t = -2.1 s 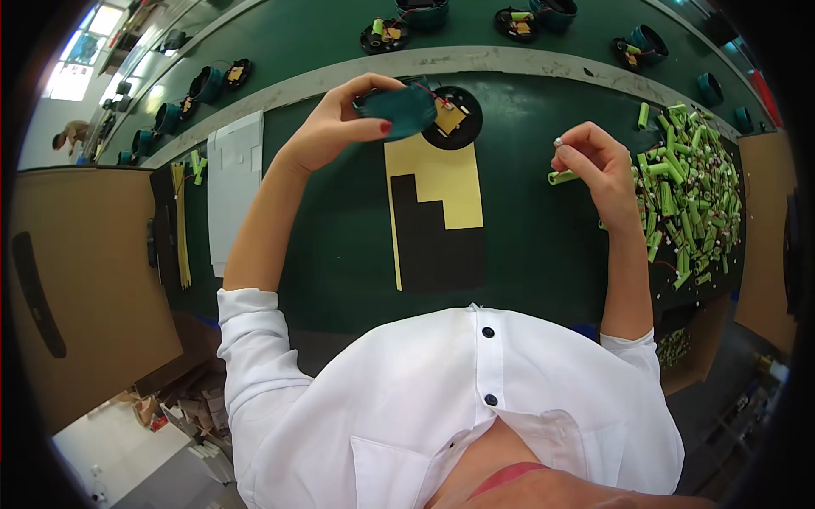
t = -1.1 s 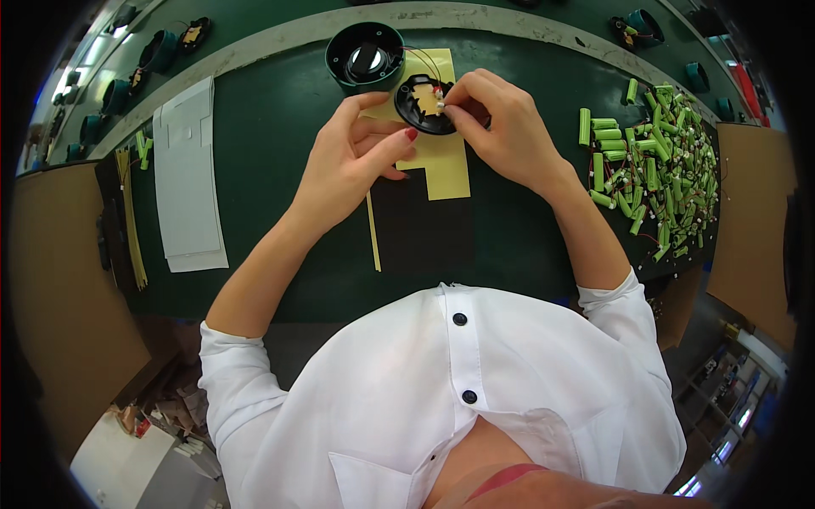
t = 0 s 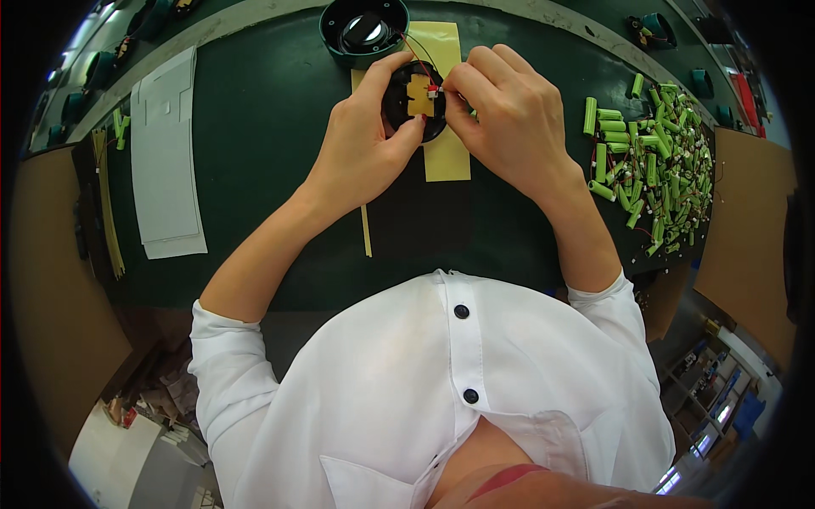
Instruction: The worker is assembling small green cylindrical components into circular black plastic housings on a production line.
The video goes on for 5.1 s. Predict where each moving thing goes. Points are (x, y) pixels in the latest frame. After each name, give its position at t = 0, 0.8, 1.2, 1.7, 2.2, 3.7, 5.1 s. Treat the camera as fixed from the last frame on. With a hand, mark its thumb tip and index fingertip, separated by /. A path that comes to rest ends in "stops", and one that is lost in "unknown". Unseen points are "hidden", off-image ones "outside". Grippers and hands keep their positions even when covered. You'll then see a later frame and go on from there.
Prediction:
teal round speaker housing: (364, 29) (364, 29) (364, 29) (364, 29) (364, 29) (364, 29) outside
black round cover with circuit board: (415, 101) (413, 101) (412, 93) (414, 94) (419, 92) (397, 95) outside
green wired battery: hidden hidden (479, 123) (418, 103) (417, 103) (383, 100) hidden
left hand: (419, 120)/(415, 59) (406, 117)/(414, 65) (409, 109)/(410, 53) (422, 100)/(412, 58) (419, 106)/(415, 58) (400, 96)/(396, 61) outside
right hand: (457, 94)/(467, 92) (450, 98)/(454, 86) (493, 138)/(488, 117) (445, 117)/(443, 91) (447, 100)/(447, 79) (426, 124)/(438, 104) (598, 98)/(598, 102)

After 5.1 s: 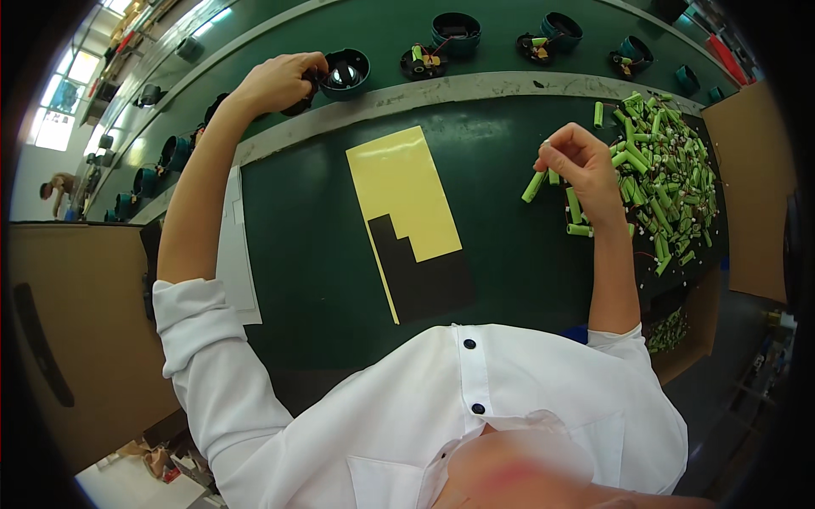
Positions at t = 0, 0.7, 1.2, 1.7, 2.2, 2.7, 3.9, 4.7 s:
teal round speaker housing: (344, 73) (354, 57) stops
black round cover with circuit board: (298, 95) (317, 67) stops
teal round speaker housing: (216, 107) (216, 107) (234, 102) (278, 99) (358, 140) stops
black round cover with circuit board: (261, 102) (261, 102) (261, 102) (339, 118) (406, 191) (396, 184) (402, 193) (397, 187)
green wired battery: (534, 186) (534, 197) (535, 198) (531, 203) (526, 207) hidden hidden (453, 173)
left hand: (305, 88)/(321, 70) (267, 67)/(281, 38) (252, 103)/(230, 98) (283, 123)/(274, 92) (357, 181)/(347, 155) (415, 209)/(386, 161) (418, 213)/(395, 159) (403, 208)/(391, 153)
right hand: (543, 146)/(547, 149) (527, 164)/(521, 162) (518, 163)/(512, 163) (503, 169)/(504, 172) (502, 170)/(503, 171) (435, 164)/(440, 157) (429, 180)/(432, 175) (466, 191)/(464, 163)

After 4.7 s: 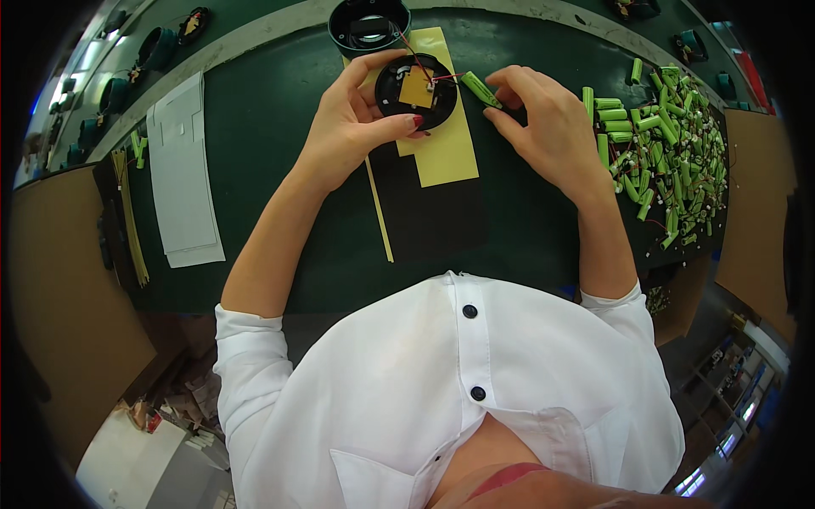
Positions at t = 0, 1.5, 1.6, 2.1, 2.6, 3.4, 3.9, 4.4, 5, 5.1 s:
teal round speaker housing: (369, 25) (369, 25) (369, 25) (369, 25) (369, 25) (369, 25) (369, 25) (370, 37) outside outside
black round cover with circuit board: (415, 92) (400, 98) (393, 107) (307, 119) (331, 113) (376, 115) (362, 121) (355, 113) outside outside
green wired battery: (480, 89) (401, 105) (398, 113) (312, 124) (332, 120) (373, 120) (359, 124) (348, 112) outside outside
left hand: (418, 118)/(408, 54) (408, 100)/(392, 60) (399, 106)/(390, 65) (312, 114)/(307, 81) (326, 112)/(324, 81) (379, 117)/(363, 83) (364, 120)/(357, 91) (354, 109)/(365, 59) outside outside
right hand: (492, 113)/(494, 81) (433, 105)/(437, 74) (439, 101)/(444, 73) (450, 113)/(444, 100) (403, 143)/(414, 132) (402, 133)/(417, 116) (395, 142)/(409, 129) (652, 75)/(662, 64) (717, 104)/(714, 100) (722, 109)/(720, 110)

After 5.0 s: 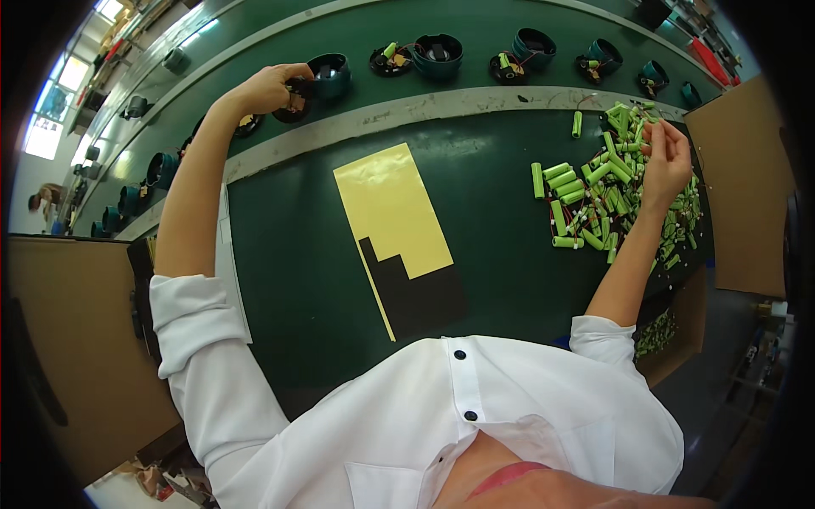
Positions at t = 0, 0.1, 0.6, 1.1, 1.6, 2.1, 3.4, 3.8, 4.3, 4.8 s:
teal round speaker housing: (326, 75) (329, 70) (408, 47) stops
black round cover with circuit board: (290, 102) (294, 98) (369, 72) stops
green wired battery: (295, 103) (290, 89) (365, 62) stops
teal round speaker housing: (209, 133) (209, 133) (209, 133) (216, 131) (224, 122) (350, 159) stops
black round cover with circuit board: (246, 123) (246, 123) (246, 123) (246, 123) (254, 119) (386, 209) (386, 219) stops
green wired battery: hidden hidden (574, 117) (505, 190) (500, 195) (484, 209) hidden (438, 209) hidden hidden
yellow backing sheet with black foam pads: (399, 241) (399, 241) (404, 236) (418, 242) stops
left hand: (289, 100)/(310, 82) (285, 90)/(306, 65) (405, 254)/(414, 206) (225, 127)/(210, 119) (245, 128)/(218, 119) (358, 192)/(356, 151) (392, 227)/(378, 194) (389, 227)/(376, 194) (395, 232)/(382, 188) (396, 233)/(382, 192)
right hand: (658, 124)/(656, 121) (664, 126)/(663, 127) (577, 118)/(570, 101) (494, 160)/(494, 161) (484, 174)/(482, 170) (471, 193)/(469, 191) (418, 204)/(425, 202) (418, 202)/(421, 196) (421, 203)/(421, 198) (421, 207)/(420, 203)

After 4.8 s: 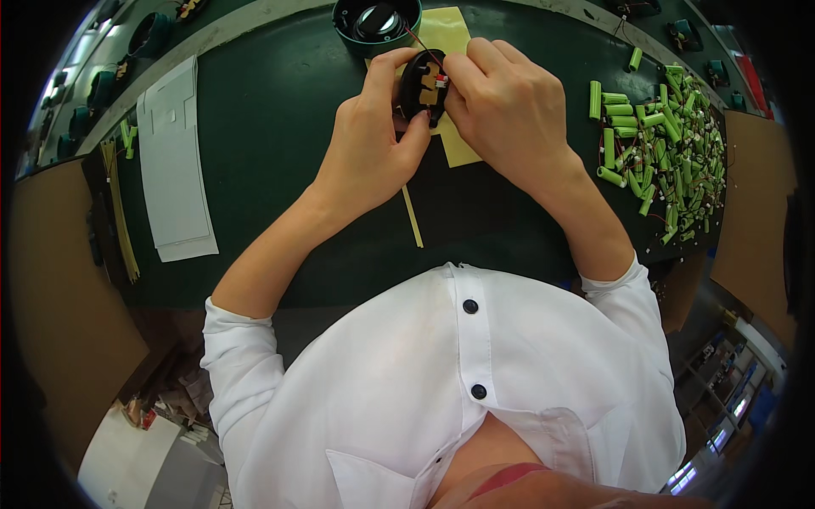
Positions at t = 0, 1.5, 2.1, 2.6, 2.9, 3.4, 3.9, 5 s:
black round cover with circuit board: (423, 88) (408, 92) (422, 85) (424, 84) (417, 88) (413, 88) (412, 87) (403, 79)
green wired battery: hidden (486, 92) (433, 86) (429, 91) (433, 93) (428, 92) (426, 92) (405, 85)
left hand: (425, 114)/(416, 59) (399, 112)/(400, 61) (416, 105)/(412, 54) (415, 88)/(406, 57) (411, 92)/(403, 57) (405, 97)/(392, 55) (399, 92)/(389, 54) (407, 77)/(396, 49)
right hand: (463, 88)/(466, 82) (478, 113)/(479, 90) (454, 100)/(455, 80) (476, 85)/(471, 62) (436, 97)/(445, 73) (433, 104)/(446, 77) (430, 104)/(443, 78) (457, 156)/(462, 140)

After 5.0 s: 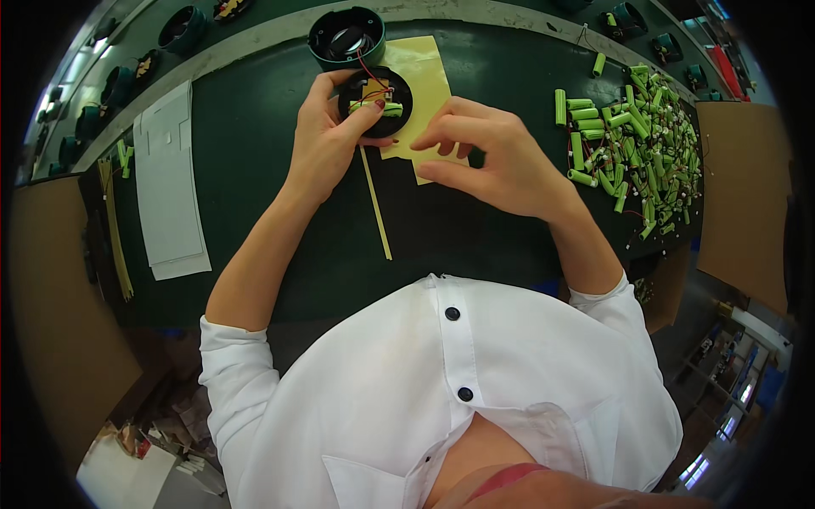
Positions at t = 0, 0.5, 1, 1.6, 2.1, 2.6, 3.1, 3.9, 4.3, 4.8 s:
teal round speaker housing: (348, 39) (348, 39) (348, 39) (348, 39) (355, 41) outside outside outside outside hidden
black round cover with circuit board: (376, 103) (375, 102) (375, 103) (377, 111) (359, 102) outside outside stops
green wired battery: (376, 108) (376, 108) (372, 105) (378, 114) (362, 102) (348, 21) outside outside outside hidden
teal round speaker housing: (182, 29) (182, 29) (182, 29) (182, 29) (182, 29) (182, 29) (201, 15) outside (340, 48) (344, 43)
black round cover with circuit board: (230, 8) (230, 8) (230, 8) (230, 8) (230, 8) (230, 8) (230, 8) outside (412, 109) (411, 103)
green wired battery: (599, 64) (599, 64) (599, 64) (599, 64) (567, 29) (485, 129) (485, 127) (492, 129) (518, 131) (501, 134)
black foam pad: hidden (460, 142) (378, 115) (363, 126) hidden hidden hidden hidden hidden hidden
left hand: (379, 102)/(369, 76) (381, 100)/(370, 71) (369, 105)/(363, 81) (365, 115)/(363, 82) (339, 103)/(346, 52) outside outside (248, 18)/outside (335, 88)/(345, 35) (408, 135)/(372, 93)
right hand: (428, 172)/(432, 157) (459, 124)/(464, 117) (398, 111)/(410, 87) (513, 26)/(527, 14) (578, 19)/(588, 17) (486, 93)/(485, 96) (492, 91)/(484, 92) (490, 85)/(490, 89) (499, 81)/(489, 83) (456, 92)/(454, 85)

